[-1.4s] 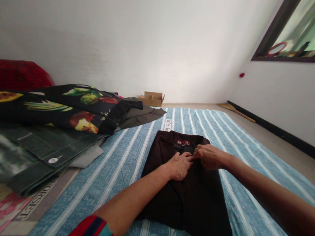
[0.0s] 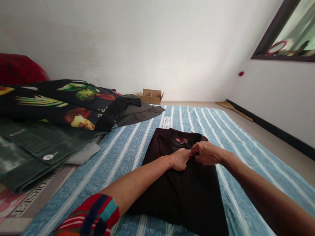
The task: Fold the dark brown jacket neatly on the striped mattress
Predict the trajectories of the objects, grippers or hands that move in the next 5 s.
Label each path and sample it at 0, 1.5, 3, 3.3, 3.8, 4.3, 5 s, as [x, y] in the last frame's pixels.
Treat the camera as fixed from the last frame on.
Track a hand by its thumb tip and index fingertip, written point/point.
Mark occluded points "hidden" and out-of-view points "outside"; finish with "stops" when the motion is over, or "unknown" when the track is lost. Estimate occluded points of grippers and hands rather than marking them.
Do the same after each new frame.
dark brown jacket: [181, 172] [180, 172] [178, 167] [178, 167] [179, 167] [180, 169] [178, 172]
left hand: [190, 169]/[196, 164] [192, 171]/[196, 164] [183, 172]/[190, 171] [189, 173]/[192, 171] [193, 164]/[197, 166] [195, 153]/[200, 151] [181, 149]/[180, 139]
right hand: [199, 158]/[193, 160] [200, 169]/[202, 171] [207, 163]/[197, 165] [206, 162]/[197, 163] [201, 160]/[192, 161] [193, 162]/[186, 156] [183, 167]/[189, 149]

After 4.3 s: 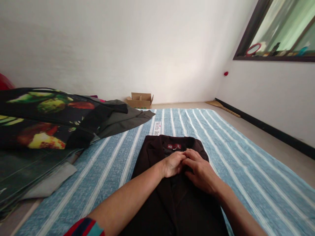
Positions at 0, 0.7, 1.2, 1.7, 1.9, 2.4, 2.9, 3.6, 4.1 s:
left hand: [191, 161]/[196, 159] [175, 159]/[173, 148] [179, 181]/[170, 164] [185, 197]/[172, 176] [184, 198]/[172, 177] [184, 199]/[174, 178] [182, 199]/[173, 178] [181, 197]/[173, 178] [181, 196]/[173, 177]
right hand: [189, 172]/[181, 167] [179, 181]/[184, 158] [179, 181]/[183, 158] [183, 158]/[185, 146] [180, 156]/[185, 145] [172, 152]/[173, 141] [167, 137]/[166, 134] [153, 151]/[158, 139] [177, 165]/[180, 153]

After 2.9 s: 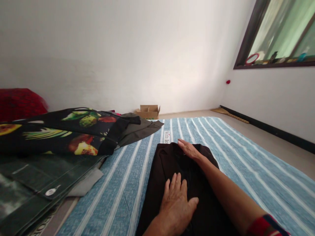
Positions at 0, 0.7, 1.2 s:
right hand: [178, 143]/[176, 141] [166, 156]/[169, 145] [188, 168]/[191, 157]

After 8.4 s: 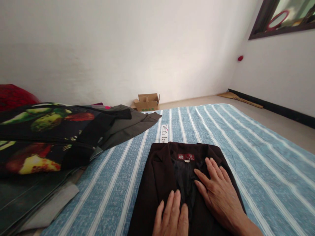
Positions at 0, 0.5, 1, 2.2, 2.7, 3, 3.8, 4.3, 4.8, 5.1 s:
right hand: [197, 182]/[194, 171] [197, 182]/[194, 170] [197, 182]/[194, 170] [196, 180]/[197, 162] [196, 178]/[200, 162] [197, 173]/[205, 157] [247, 228]/[238, 198] outside outside outside

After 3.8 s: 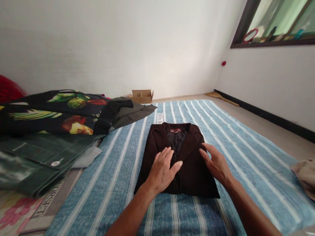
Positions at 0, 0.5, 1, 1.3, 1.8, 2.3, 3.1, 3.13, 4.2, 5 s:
dark brown jacket: [176, 156] [176, 156] [176, 156] [177, 155] [178, 153] [179, 154] [179, 156] [179, 156] [179, 156] [177, 143]
left hand: [180, 162]/[174, 151] [180, 174]/[174, 160] [173, 192]/[178, 163] [170, 182]/[178, 161] [174, 181]/[174, 166] [179, 184]/[175, 167] [181, 192]/[177, 162] [179, 193]/[177, 162] [171, 194]/[174, 163] [169, 158]/[169, 155]
right hand: [201, 151]/[201, 145] [195, 190]/[194, 170] [198, 190]/[193, 170] [202, 185]/[192, 170] [186, 178]/[188, 163] [186, 179]/[185, 165] [190, 186]/[184, 169] [191, 186]/[184, 169] [200, 188]/[185, 174] [193, 156]/[186, 155]

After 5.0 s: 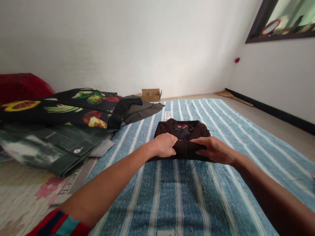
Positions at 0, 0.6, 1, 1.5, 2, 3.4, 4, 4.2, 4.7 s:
dark brown jacket: [183, 140] [182, 138] [182, 139] [182, 141] [183, 149] stops
left hand: [174, 153]/[174, 150] [174, 149]/[173, 147] [173, 152]/[173, 149] [174, 158]/[174, 151] [171, 174]/[178, 158] [178, 187]/[179, 158] [181, 191]/[178, 157] [181, 180]/[178, 157] [181, 176]/[178, 157]
right hand: [198, 153]/[191, 151] [191, 146]/[188, 144] [190, 146]/[191, 149] [187, 154]/[186, 155] [189, 176]/[186, 173] [188, 177]/[187, 172] [189, 178]/[182, 159] [189, 178]/[182, 160] [187, 179]/[182, 162]

